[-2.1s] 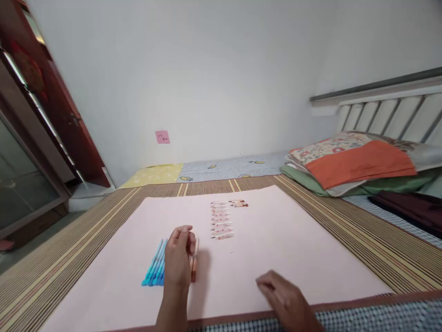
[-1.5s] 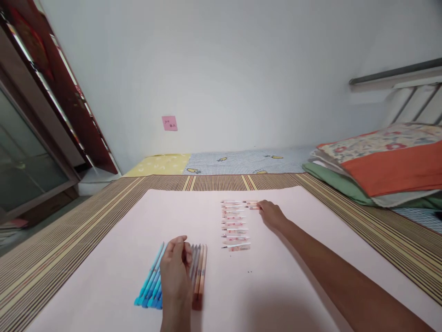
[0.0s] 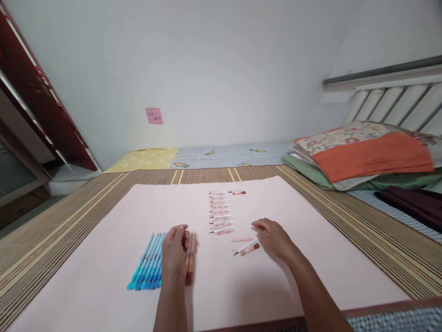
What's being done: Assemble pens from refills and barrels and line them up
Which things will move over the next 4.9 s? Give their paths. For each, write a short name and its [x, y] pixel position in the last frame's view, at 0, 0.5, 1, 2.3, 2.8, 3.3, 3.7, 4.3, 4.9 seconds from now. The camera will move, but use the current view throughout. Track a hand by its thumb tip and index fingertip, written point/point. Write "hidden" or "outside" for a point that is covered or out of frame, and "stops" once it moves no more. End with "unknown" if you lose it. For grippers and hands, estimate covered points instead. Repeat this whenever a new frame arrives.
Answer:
peach lower pen barrel: [241, 240] [240, 233] [241, 231] [215, 241] [212, 234] [228, 245] [228, 245] [227, 237] [231, 236]
white pen refill: [245, 247] [245, 247] [245, 247] [238, 240] [237, 252] [236, 247] [235, 243] [241, 224] [242, 220]
left hand: [187, 226]/[186, 228] [196, 226]/[196, 230] [215, 227]/[215, 232] [218, 232]/[217, 232] [221, 230]/[217, 241] [229, 254]/[227, 253] [225, 250]/[226, 251] [231, 234]/[231, 242] [234, 234]/[239, 238]
right hand: [258, 232]/[250, 231] [253, 230]/[246, 229] [252, 233]/[249, 233] [251, 237]/[247, 238] [250, 240]/[248, 242] [239, 248]/[235, 251] [239, 237]/[236, 237] [245, 213]/[244, 216] [248, 210]/[246, 206]

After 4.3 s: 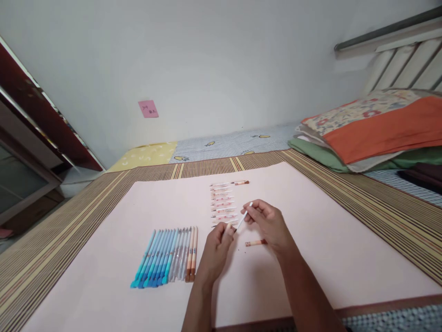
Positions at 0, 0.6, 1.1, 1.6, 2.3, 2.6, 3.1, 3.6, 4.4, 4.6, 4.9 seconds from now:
peach lower pen barrel: [229, 231] [232, 231] [235, 247] [232, 249] [222, 242] [222, 241] [212, 229] [211, 227] [216, 233] [219, 233] [221, 234]
white pen refill: [242, 218] [244, 214] [243, 219] [237, 226] [225, 221] [225, 221] [210, 216] [210, 215] [216, 218] [222, 219] [223, 221]
peach pen top with brown bear: [256, 243] [256, 243] [256, 243] [256, 243] [253, 243] [253, 241] [228, 227] [221, 224] [226, 230] [229, 232] [231, 234]
left hand: [233, 229]/[233, 237] [236, 229]/[241, 232] [238, 235]/[249, 241] [234, 233]/[243, 235] [224, 223]/[231, 232] [227, 223]/[230, 232] [225, 224]/[221, 227] [221, 222]/[222, 226] [226, 225]/[228, 228] [230, 228]/[232, 231] [233, 230]/[235, 231]
right hand: [247, 206]/[246, 209] [249, 203]/[247, 198] [247, 207]/[241, 203] [238, 212]/[238, 217] [261, 243]/[256, 238] [260, 243]/[258, 241] [226, 231]/[230, 231] [226, 228]/[232, 232] [241, 231]/[238, 231] [236, 216]/[235, 215] [236, 218]/[234, 218]

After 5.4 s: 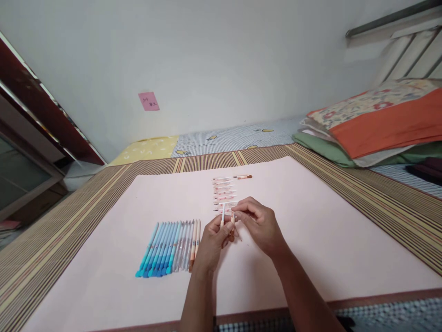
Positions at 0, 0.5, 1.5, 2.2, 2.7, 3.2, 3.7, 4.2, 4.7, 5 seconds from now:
peach lower pen barrel: [222, 226] [213, 220] [205, 222] [229, 224] [227, 226] [225, 236] [226, 229] [225, 230] [226, 229] [224, 232]
white pen refill: [223, 212] [212, 208] [204, 208] [235, 214] [231, 219] hidden hidden hidden hidden hidden
peach pen top with brown bear: [233, 226] [224, 217] [230, 215] [247, 201] [239, 203] [236, 206] [233, 207] stops
left hand: [233, 221]/[235, 223] [224, 216]/[225, 218] [220, 215]/[218, 215] [230, 222]/[237, 227] [230, 223]/[234, 230] [228, 221]/[232, 231] [229, 219]/[231, 228] [229, 220]/[233, 226] [231, 223]/[225, 207] [227, 220]/[231, 210]
right hand: [238, 211]/[232, 213] [222, 226]/[221, 223] [227, 217]/[228, 215] [245, 200]/[243, 201] [237, 206]/[233, 207] [233, 212]/[227, 213] [227, 213]/[229, 218] [228, 220]/[226, 221] [227, 218]/[229, 224] [226, 221]/[227, 226]

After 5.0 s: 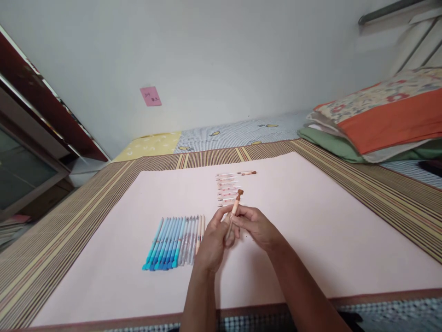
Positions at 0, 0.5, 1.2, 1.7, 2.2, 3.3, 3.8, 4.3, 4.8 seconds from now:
peach lower pen barrel: [229, 228] [230, 227] [232, 231] [234, 223] [233, 221] [236, 219] [229, 220] [229, 217] [234, 221]
white pen refill: hidden hidden hidden hidden hidden [241, 204] [232, 206] [231, 206] [240, 212]
peach pen top with brown bear: [237, 202] [236, 202] [245, 202] [240, 200] [240, 200] [258, 186] [257, 186] [252, 188] [256, 204]
left hand: [233, 215]/[236, 205] [233, 214]/[237, 211] [239, 221]/[230, 212] [240, 221]/[227, 211] [238, 218]/[226, 214] [240, 216]/[243, 228] [234, 213]/[241, 220] [232, 211]/[239, 216] [238, 217]/[244, 222]
right hand: [232, 216]/[232, 222] [232, 215]/[225, 220] [239, 210]/[235, 214] [234, 213]/[232, 216] [229, 212]/[236, 216] [242, 205]/[235, 207] [254, 194]/[253, 197] [254, 193]/[259, 195] [251, 203]/[257, 205]

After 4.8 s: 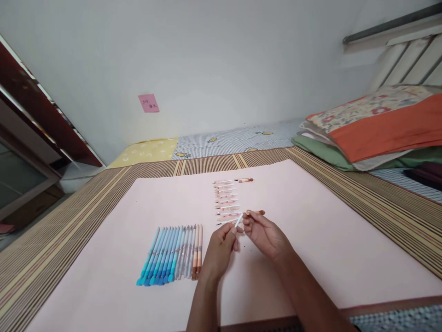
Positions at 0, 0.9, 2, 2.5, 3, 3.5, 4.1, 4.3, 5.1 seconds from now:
peach lower pen barrel: [233, 231] [232, 237] [232, 231] [231, 230] [230, 224] [225, 224] [226, 224] [225, 225] [231, 225]
peach pen top with brown bear: [254, 214] [240, 217] [248, 211] [250, 210] [253, 210] [253, 214] [253, 214] [253, 214] [255, 208]
left hand: [236, 227]/[243, 232] [237, 230]/[237, 238] [235, 226]/[237, 238] [238, 228]/[233, 233] [234, 224]/[231, 224] [226, 223]/[223, 224] [228, 223]/[225, 225] [228, 223]/[224, 225] [236, 227]/[229, 225]
right hand: [249, 213]/[255, 214] [236, 229]/[230, 228] [237, 218]/[236, 221] [240, 215]/[238, 218] [243, 212]/[241, 215] [266, 199]/[246, 203] [261, 201]/[250, 208] [261, 202]/[252, 208] [252, 205]/[247, 206]

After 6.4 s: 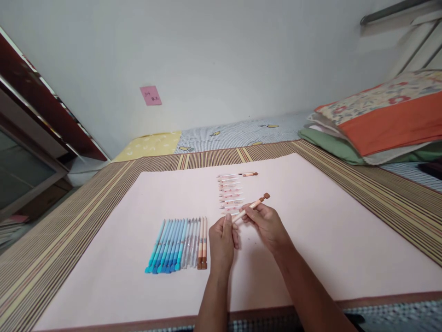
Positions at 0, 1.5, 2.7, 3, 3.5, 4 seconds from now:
peach lower pen barrel: [238, 218] [242, 224] [244, 229] [244, 234] [240, 225] [239, 225]
white pen refill: hidden hidden hidden [250, 220] [245, 213] [244, 213]
peach pen top with brown bear: [260, 201] [261, 203] [253, 204] [261, 203] [266, 204] [273, 205]
left hand: [233, 213]/[237, 230] [240, 215]/[243, 232] [247, 224]/[248, 232] [249, 227]/[247, 233] [246, 222]/[243, 228] [244, 221]/[241, 227]
right hand: [245, 208]/[242, 208] [248, 208]/[246, 210] [248, 211]/[246, 207] [255, 205]/[255, 204] [262, 209]/[262, 208] [269, 208]/[268, 209]

